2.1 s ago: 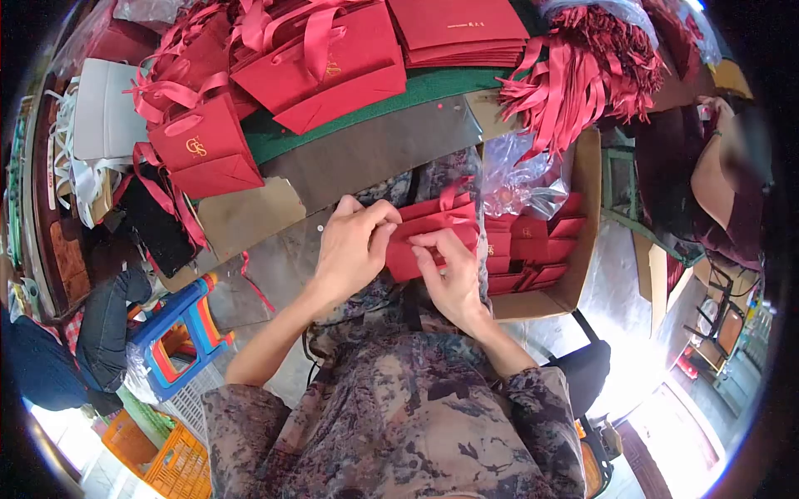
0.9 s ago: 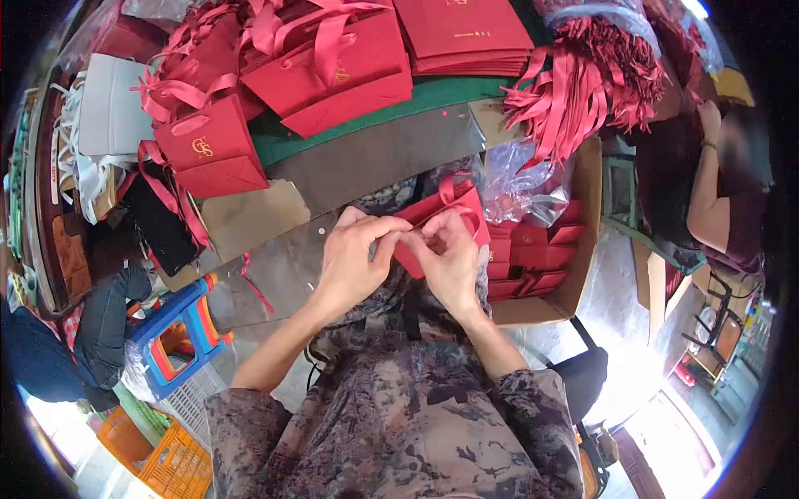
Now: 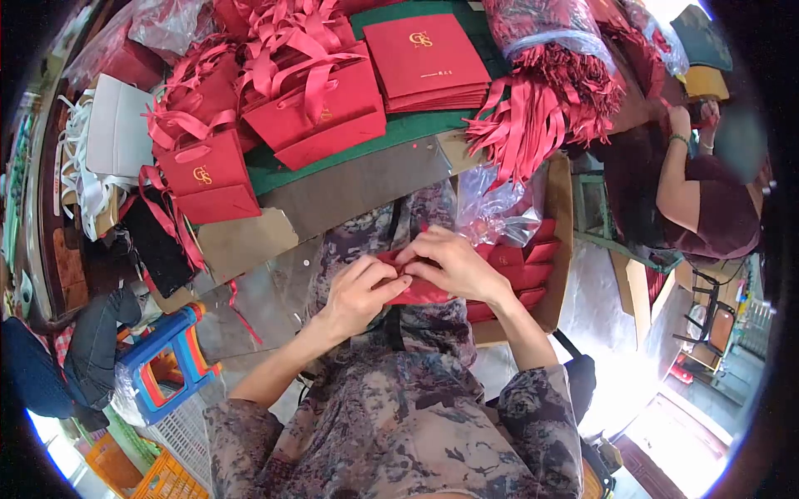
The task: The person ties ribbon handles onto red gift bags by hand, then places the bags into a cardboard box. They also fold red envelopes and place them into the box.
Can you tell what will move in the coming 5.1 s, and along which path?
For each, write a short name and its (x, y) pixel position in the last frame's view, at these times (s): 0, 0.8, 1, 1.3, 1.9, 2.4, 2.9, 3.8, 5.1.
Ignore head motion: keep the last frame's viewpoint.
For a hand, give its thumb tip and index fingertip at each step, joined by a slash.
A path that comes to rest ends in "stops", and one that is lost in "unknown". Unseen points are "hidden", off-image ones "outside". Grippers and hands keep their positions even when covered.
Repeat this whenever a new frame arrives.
red gift bag with gold logo: (412, 277) (410, 289) (404, 289) (400, 291) (402, 291) (427, 285) (399, 296) (350, 287) (372, 193)
red satin ribbon: hidden (426, 267) (414, 278) (413, 268) (408, 272) (432, 237) (422, 225) (322, 193) (298, 176)
red satin ribbon: hidden hidden hidden hidden hidden hidden hidden (513, 156) (473, 166)
left hand: (392, 291)/(405, 280) (406, 252)/(408, 242) (402, 247)/(403, 241) (397, 248)/(399, 246) (405, 251)/(405, 247) (410, 291)/(404, 227) (383, 291)/(379, 246) (313, 289)/(308, 257) (387, 185)/(364, 145)
right hand: (411, 269)/(409, 261) (447, 221)/(453, 223) (418, 245)/(431, 245) (417, 257)/(423, 252) (420, 254)/(424, 250) (448, 211)/(442, 214) (488, 210)/(485, 185) (481, 196)/(492, 192) (399, 209)/(399, 194)

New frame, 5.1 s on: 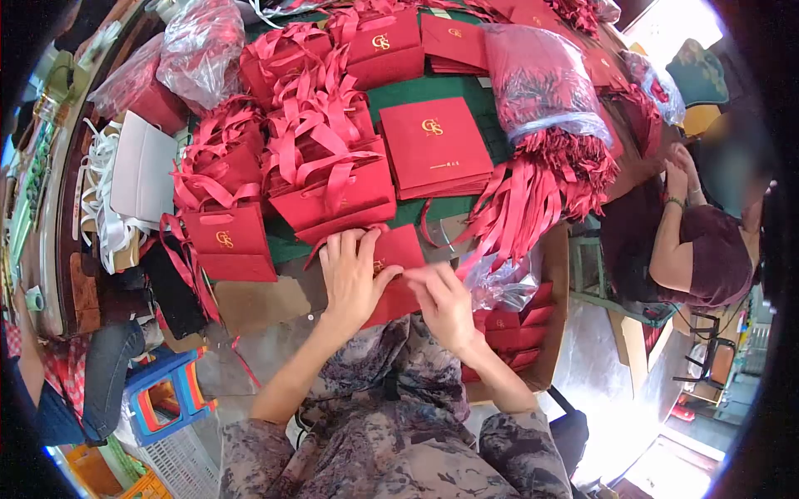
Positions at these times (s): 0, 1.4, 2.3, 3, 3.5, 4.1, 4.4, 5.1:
red gift bag with gold logo: (381, 272) (387, 266) (391, 283) (388, 284) (374, 299) (374, 299) (374, 299) (394, 289)
red satin ribbon: (315, 253) hidden (369, 244) (362, 239) (372, 248) stops
red satin ribbon: (472, 256) (448, 249) (434, 283) (409, 268) (413, 300) (419, 326) (442, 318) (430, 292)
left hand: (395, 266)/(376, 230) (383, 258)/(388, 246) (406, 282)/(408, 279) (388, 269)/(384, 260) (412, 326)/(398, 287) (358, 339)/(366, 339) (375, 348)/(392, 349) (360, 294)/(364, 272)
right hand: (404, 291)/(405, 279) (402, 260)/(411, 251) (415, 268)/(411, 263) (432, 257)/(440, 233) (410, 269)/(401, 265) (437, 332)/(461, 300) (389, 377)/(377, 362) (382, 293)/(383, 287)

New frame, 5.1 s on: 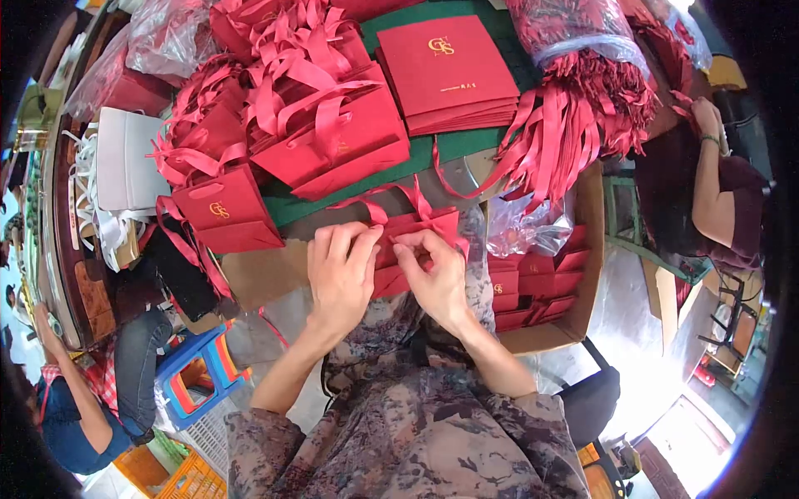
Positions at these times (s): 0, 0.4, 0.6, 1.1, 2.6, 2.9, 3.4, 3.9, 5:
red gift bag with gold logo: (409, 249) (412, 255) (412, 257) (412, 255) (416, 250) (418, 252) (414, 249) (410, 275) (400, 269)
red satin ribbon: (387, 193) (385, 197) (383, 196) (384, 195) (389, 193) (388, 193) (385, 193) (375, 214) (389, 184)
red satin ribbon: (457, 243) (460, 251) (461, 250) (458, 249) (463, 248) (470, 261) (465, 246) (435, 285) (412, 272)
left hand: (376, 252)/(377, 226) (369, 240)/(371, 233) (369, 242)/(371, 236) (373, 247)/(376, 240) (379, 251)/(387, 241) (378, 252)/(385, 243) (377, 258)/(384, 245) (390, 272)/(393, 267) (391, 219)/(385, 219)
right hand: (401, 248)/(402, 240) (395, 258)/(399, 254) (393, 259)/(397, 255) (393, 259)/(397, 256) (393, 257)/(403, 253) (393, 256)/(399, 252) (392, 253)/(405, 246) (397, 246)/(401, 240) (416, 207)/(422, 199)

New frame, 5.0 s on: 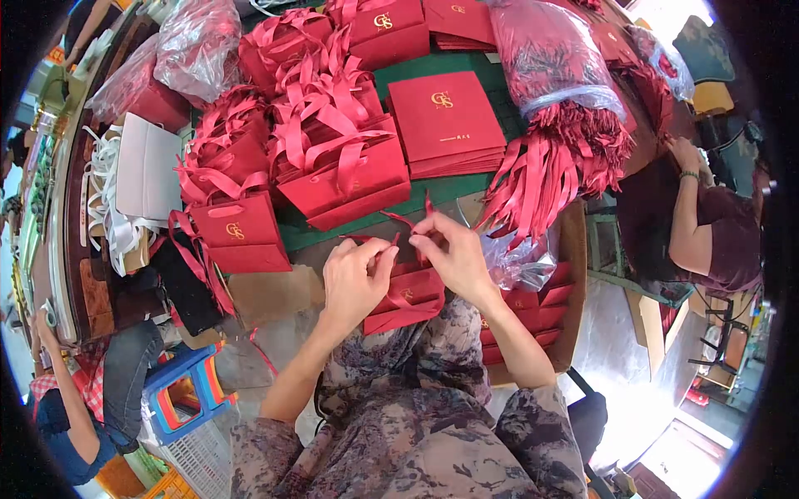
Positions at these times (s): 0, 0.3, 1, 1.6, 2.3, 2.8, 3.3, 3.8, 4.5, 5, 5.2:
red gift bag with gold logo: (399, 293) (403, 294) (416, 294) (424, 230) (418, 34) (425, 71) stops
stack of flat red gift bags: (446, 124) (446, 124) (446, 124) (441, 121) (437, 124) (533, 171) (489, 225) (463, 181) (454, 179) (463, 160) (463, 160)
red gift bag with gold logo: (444, 115) (444, 115) (444, 115) (438, 114) (432, 117) (540, 164) (492, 217) (467, 169) (475, 151) (484, 225) (439, 262)
red satin ribbon: (393, 220) (395, 219) (393, 247) hidden hidden hidden hidden hidden hidden hidden hidden
red satin ribbon: (409, 297) (413, 298) (425, 223) (411, 133) outside (407, 10) hidden hidden hidden hidden hidden
left hand: (393, 250)/(387, 250) (402, 251)/(397, 252) (397, 302)/(381, 271) (397, 233)/(377, 187) (394, 14)/(387, 1) (401, 56)/(400, 45) (406, 57)/(394, 29) (462, 251)/(477, 221) (464, 250)/(475, 225) (490, 244)/(480, 193) (444, 258)/(440, 213)
right hand: (414, 241)/(419, 234) (412, 242)/(410, 235) (429, 179)/(425, 177) (463, 125)/(495, 121) (456, 128)/(495, 118) (564, 193)/(565, 171) (524, 243)/(527, 214) (495, 190)/(503, 176) (512, 172)/(523, 163) (529, 255)/(544, 241) (478, 285)/(491, 273)

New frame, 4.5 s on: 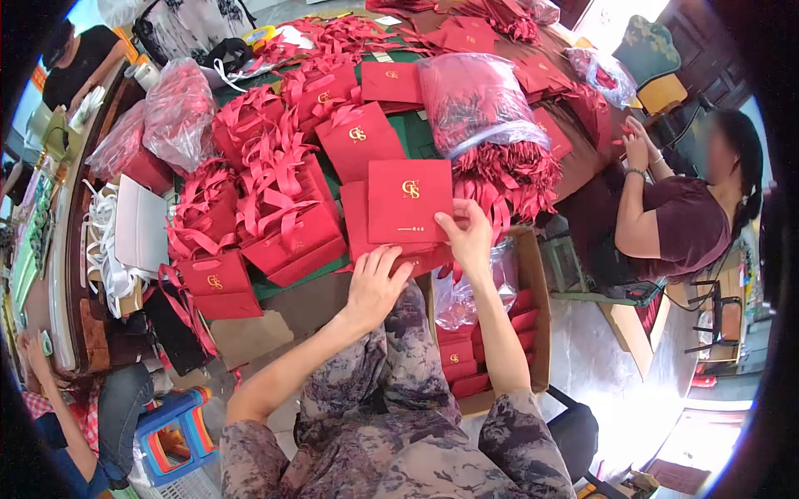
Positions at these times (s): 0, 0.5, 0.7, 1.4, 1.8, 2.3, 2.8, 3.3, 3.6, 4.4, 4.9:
red gift bag with gold logo: (409, 202) (421, 263) (387, 300) (369, 325) (360, 327) stops
red satin ribbon: hidden hidden hidden (448, 276) (455, 268) (481, 233) (473, 244) hidden hidden (377, 363) (394, 373)
left hand: (405, 287)/(408, 264) (411, 275)/(390, 235) (381, 293)/(371, 257) (354, 323)/(349, 305) (408, 308)/(413, 291) (473, 242)/(477, 219) (466, 241)/(471, 208) (467, 240)/(468, 219) (472, 217)/(479, 195) (371, 325)/(390, 338) (381, 328)/(385, 336)
right hand: (438, 215)/(449, 205) (456, 282)/(468, 268) (418, 314)/(428, 303) (436, 301)/(436, 301) (453, 303)/(453, 307) (478, 273)/(488, 269) (462, 290)/(464, 300) (502, 213)/(505, 214) (493, 226)/(495, 234) (378, 402)/(382, 395) (390, 333)/(391, 318)

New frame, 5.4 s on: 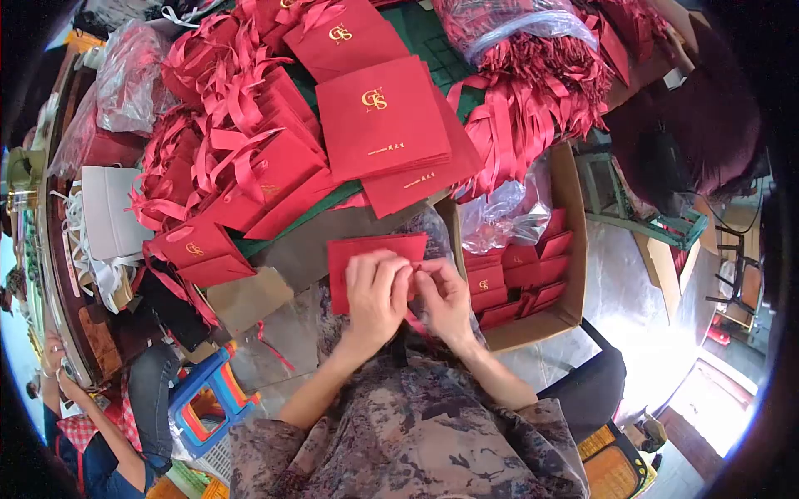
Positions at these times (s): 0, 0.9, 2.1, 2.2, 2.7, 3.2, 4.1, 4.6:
red gift bag with gold logo: (375, 272) (372, 269) (373, 311) (371, 312) (376, 314) (374, 296) (369, 303) (370, 306)
red satin ribbon: (416, 322) (412, 326) (407, 351) (408, 351) (411, 349) (396, 292) (389, 281) (394, 279)
left hand: (406, 269)/(403, 260) (384, 255)/(391, 248) (395, 308)/(395, 307) (395, 313)/(397, 309) (400, 313)/(391, 311) (395, 276)/(387, 275) (343, 306)/(332, 294) (339, 310)/(337, 297)
right hand: (416, 276)/(415, 269) (398, 258)/(404, 258) (407, 294)/(398, 290) (410, 299)/(399, 296) (405, 280)/(403, 279) (439, 291)/(439, 286) (421, 331)/(416, 322) (410, 335)/(410, 328)

